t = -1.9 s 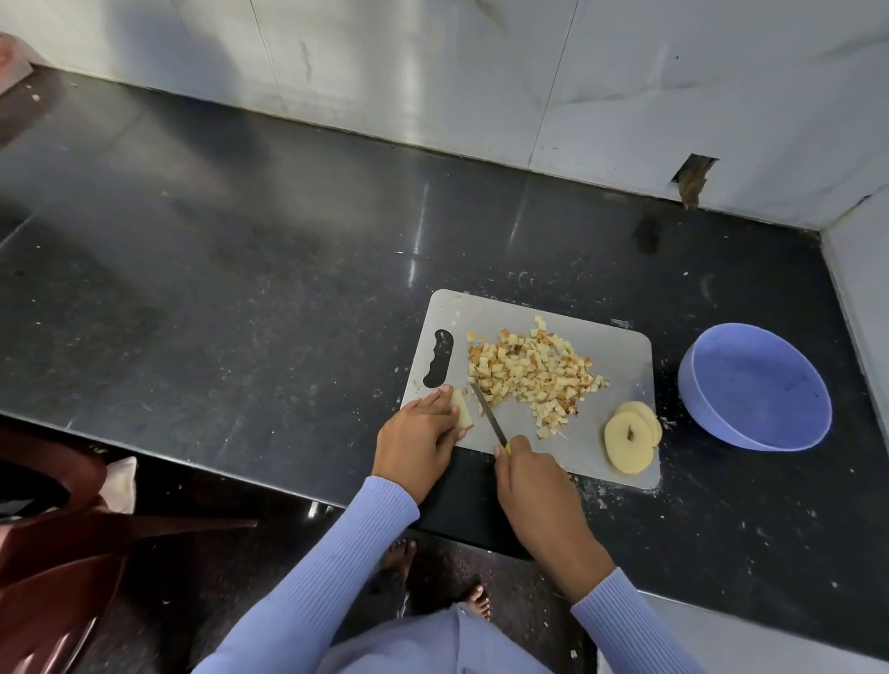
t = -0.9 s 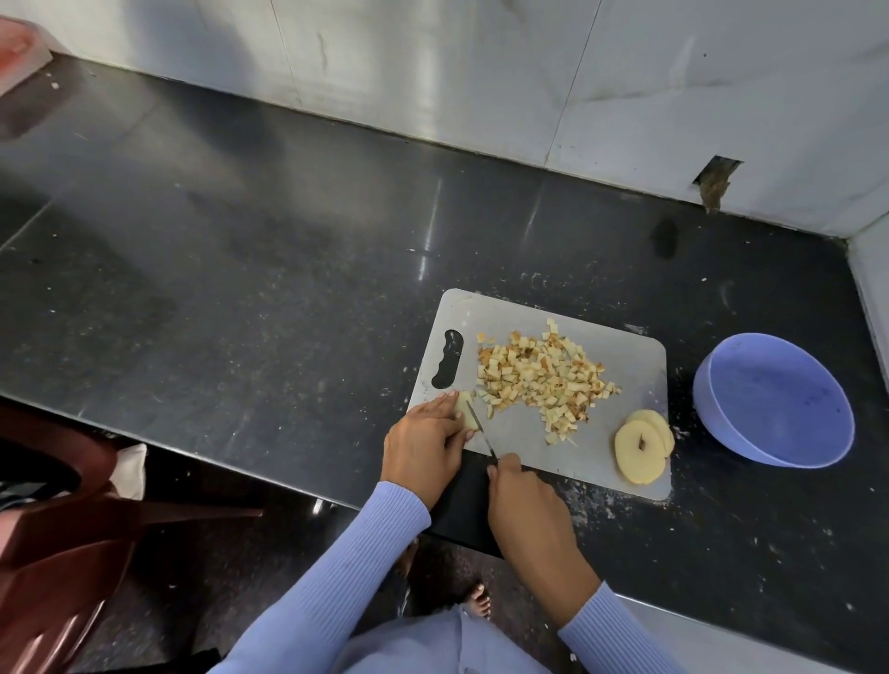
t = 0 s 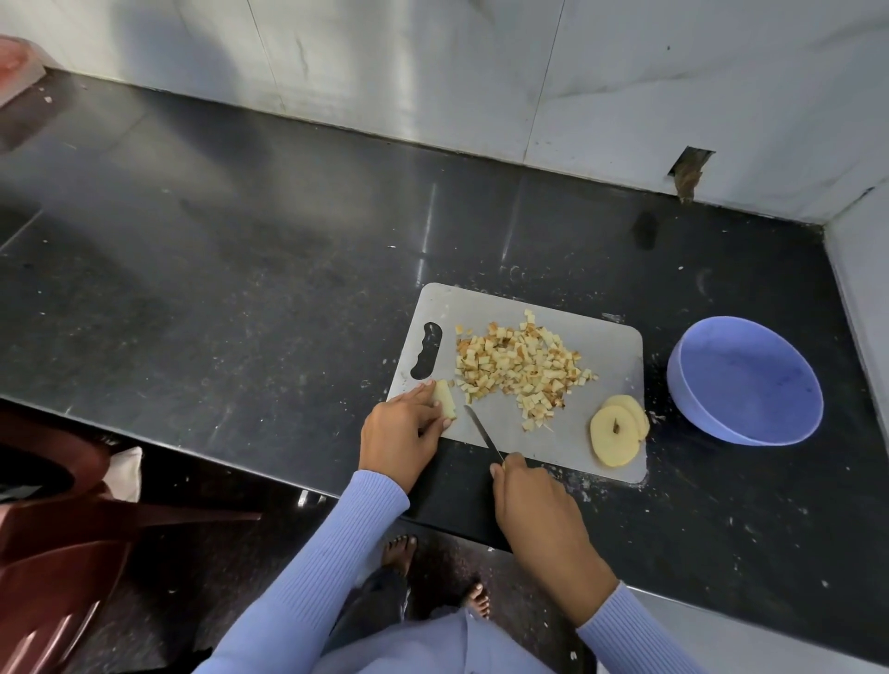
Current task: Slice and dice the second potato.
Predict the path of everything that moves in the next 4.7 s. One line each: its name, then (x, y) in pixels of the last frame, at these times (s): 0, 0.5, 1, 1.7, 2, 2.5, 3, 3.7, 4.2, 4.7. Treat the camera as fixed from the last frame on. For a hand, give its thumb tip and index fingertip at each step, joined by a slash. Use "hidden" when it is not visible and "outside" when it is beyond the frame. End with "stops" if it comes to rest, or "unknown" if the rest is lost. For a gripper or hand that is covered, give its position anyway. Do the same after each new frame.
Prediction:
small knife with yellow handle: (492, 445) (485, 428) (483, 438) (469, 417) (465, 415) (463, 415) (453, 413) (477, 442) (465, 420) (452, 406)
right hand: (494, 456)/(501, 468) (486, 436)/(493, 450) (484, 450)/(489, 468) (468, 427)/(476, 452) (464, 426)/(472, 449) (463, 426)/(473, 449) (451, 424)/(463, 443) (475, 460)/(487, 478) (463, 434)/(475, 453) (450, 413)/(463, 431)

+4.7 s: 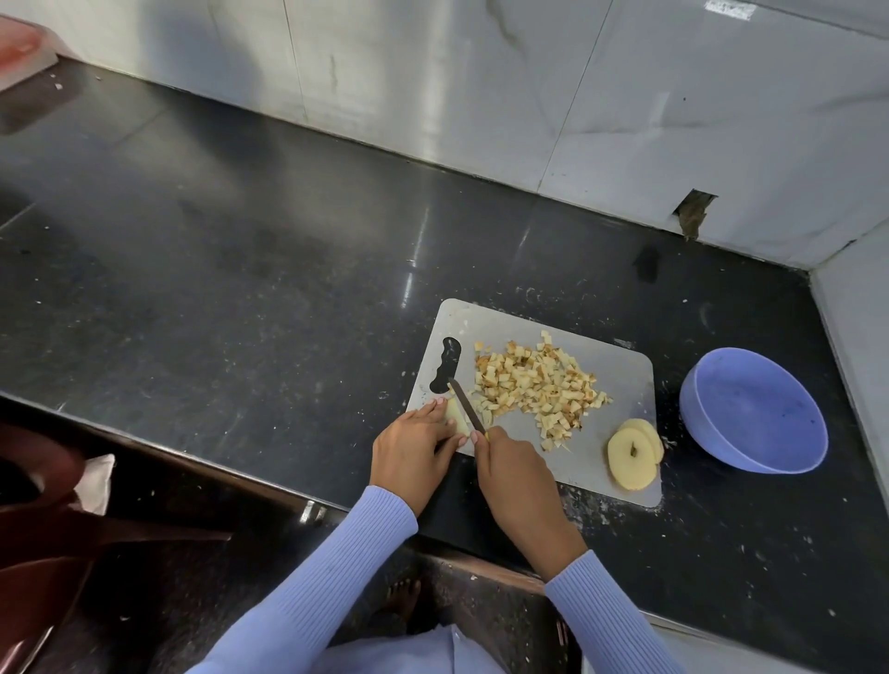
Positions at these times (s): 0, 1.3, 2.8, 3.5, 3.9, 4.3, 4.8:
small knife with yellow handle: (475, 421) (471, 434) (489, 452) (494, 453) (481, 436) (474, 432) (464, 434)
left hand: (460, 450)/(457, 438) (456, 450)/(452, 444) (455, 436)/(446, 429) (456, 433)/(444, 412) (456, 433)/(443, 416) (453, 452)/(448, 448) (449, 448)/(445, 448)
right hand: (474, 428)/(483, 448) (470, 448)/(479, 463) (488, 467)/(497, 488) (492, 466)/(501, 488) (479, 446)/(489, 469) (471, 443)/(483, 466) (462, 443)/(472, 459)

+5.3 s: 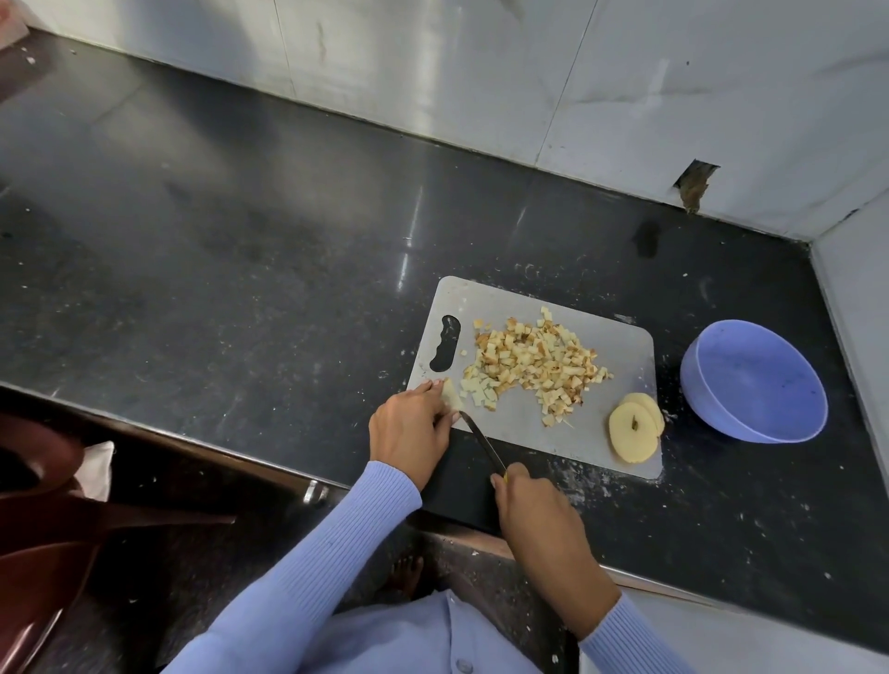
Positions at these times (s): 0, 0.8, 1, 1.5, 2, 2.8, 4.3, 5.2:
small knife with yellow handle: (490, 453) (481, 433) (488, 429) (484, 421) (485, 441) (463, 423) (488, 428) (484, 416)
left hand: (452, 422)/(444, 422) (451, 425)/(444, 402) (450, 424)/(443, 401) (453, 428)/(443, 404) (454, 427)/(447, 412) (442, 417)/(440, 425) (439, 413)/(430, 398) (440, 405)/(437, 387)
right hand: (493, 467)/(503, 482) (481, 441)/(490, 462) (485, 438)/(495, 461) (484, 432)/(494, 457) (485, 452)/(497, 474) (463, 434)/(474, 444) (486, 441)/(498, 464) (481, 427)/(493, 450)

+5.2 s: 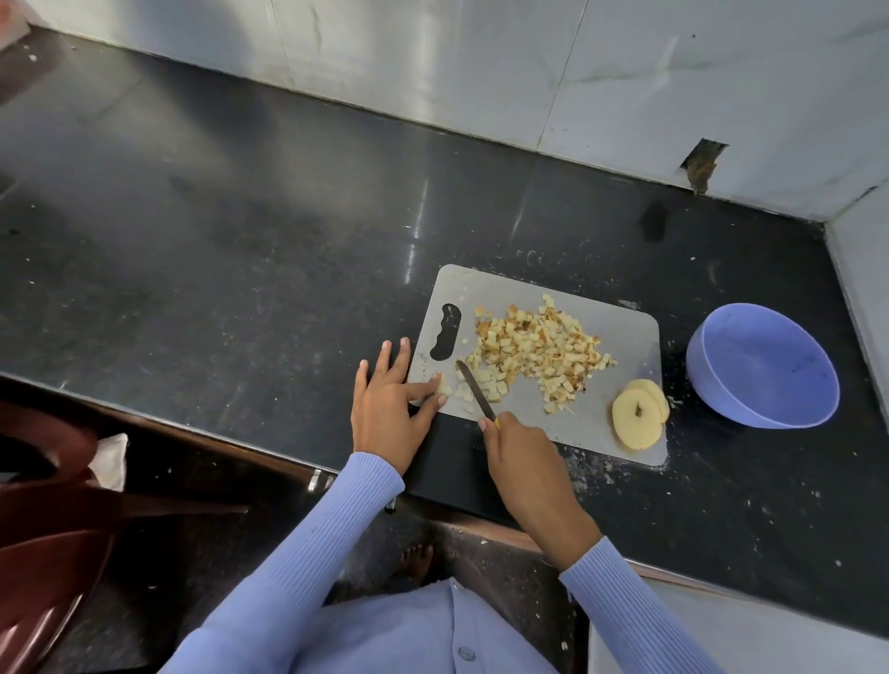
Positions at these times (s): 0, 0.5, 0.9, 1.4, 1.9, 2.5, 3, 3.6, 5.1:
small knife with yellow handle: (483, 403) (463, 409) (460, 411) (492, 437) (546, 385) (594, 380) (708, 419) (713, 419) (503, 402)
round potato slice with dark center mark: (636, 418) (636, 418) (636, 418) (636, 418) (636, 418) (636, 418) (636, 418) (635, 417) (444, 391)
left hand: (440, 393)/(437, 375) (437, 391)/(432, 381) (437, 389)/(433, 386) (436, 397)/(429, 383) (468, 364)/(468, 354) (493, 352)/(500, 351) (608, 436)/(615, 390) (647, 445)/(644, 385) (467, 417)/(441, 356)
right hand: (480, 414)/(493, 437) (462, 419)/(473, 438) (462, 424)/(472, 434) (490, 449)/(505, 467) (537, 399)/(542, 428) (579, 394)/(582, 421) (693, 431)/(688, 460) (702, 431)/(699, 456) (507, 410)/(517, 415)

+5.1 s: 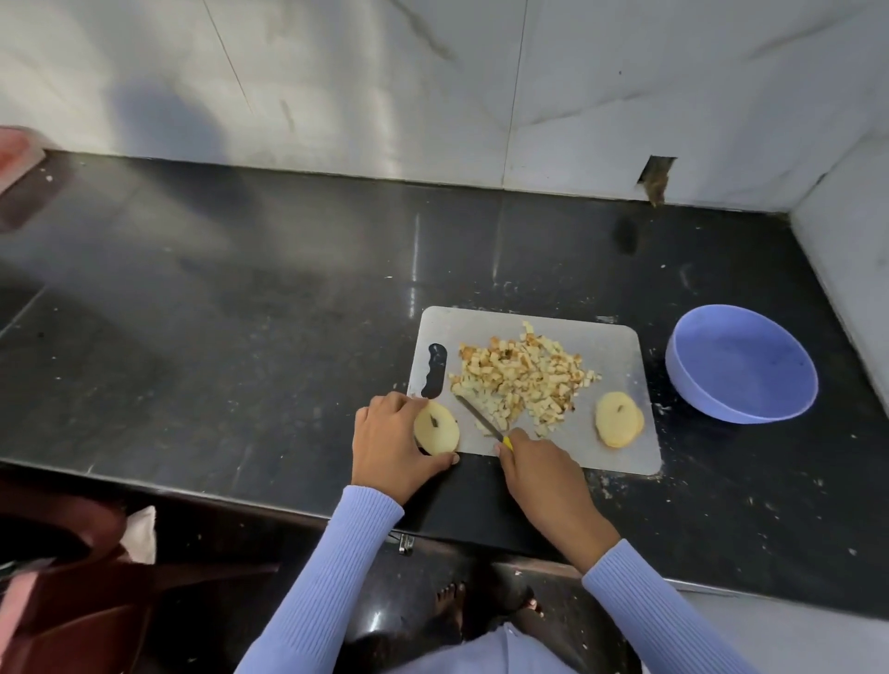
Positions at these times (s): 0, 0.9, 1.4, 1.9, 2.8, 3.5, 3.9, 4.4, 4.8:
small knife with yellow handle: (493, 431) (484, 434) (481, 437) (502, 450) (497, 462) (469, 432) (482, 453) (507, 456) (466, 432)
left hand: (460, 451)/(429, 395) (462, 451)/(438, 419) (461, 452)/(439, 418) (462, 448)/(437, 416) (458, 449)/(438, 424) (458, 457)/(442, 454) stops
right hand: (497, 438)/(509, 442) (481, 445)/(496, 447) (481, 449)/(496, 460) (502, 460)/(515, 487) (501, 480)/(513, 490) (469, 439)/(485, 452) (488, 469)/(502, 476) (506, 464)/(523, 497) (466, 437)/(480, 456)

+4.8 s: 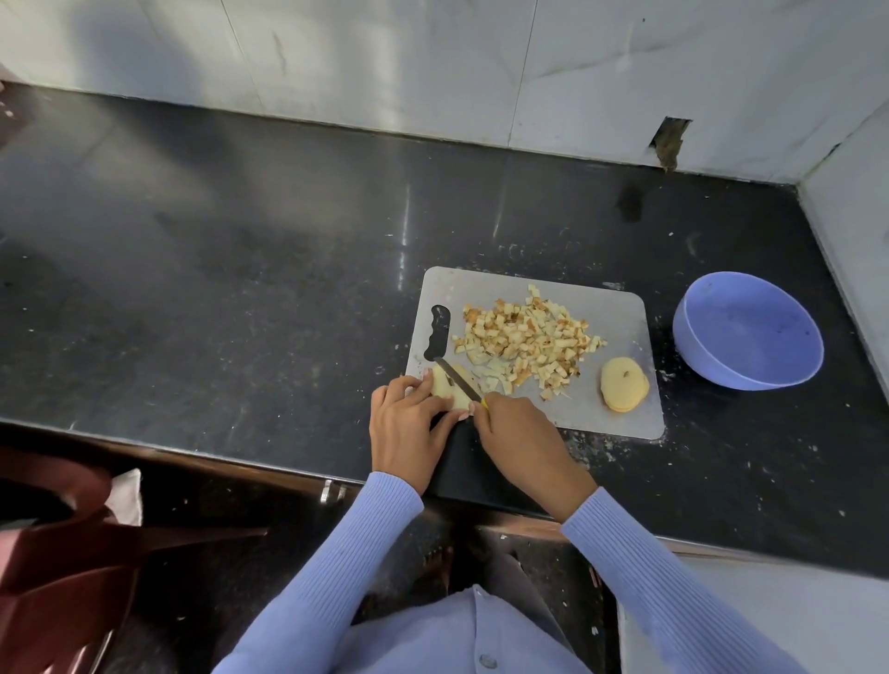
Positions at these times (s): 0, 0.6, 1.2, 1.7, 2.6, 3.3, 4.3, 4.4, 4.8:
small knife with yellow handle: (472, 393) (484, 415) (522, 430) (473, 397) (485, 419) (479, 398) (504, 438) (508, 441) (470, 409)
left hand: (459, 416)/(444, 412) (458, 405)/(446, 413) (456, 415)/(445, 411) (448, 409)/(442, 407) (447, 410)/(441, 408) (446, 402)/(440, 411) stops
right hand: (472, 398)/(485, 418) (494, 432)/(506, 441) (521, 439)/(535, 469) (470, 400)/(483, 418) (489, 431)/(503, 439) (476, 403)/(493, 426) (508, 453)/(521, 462) (511, 454)/(528, 470) (471, 414)/(488, 429)

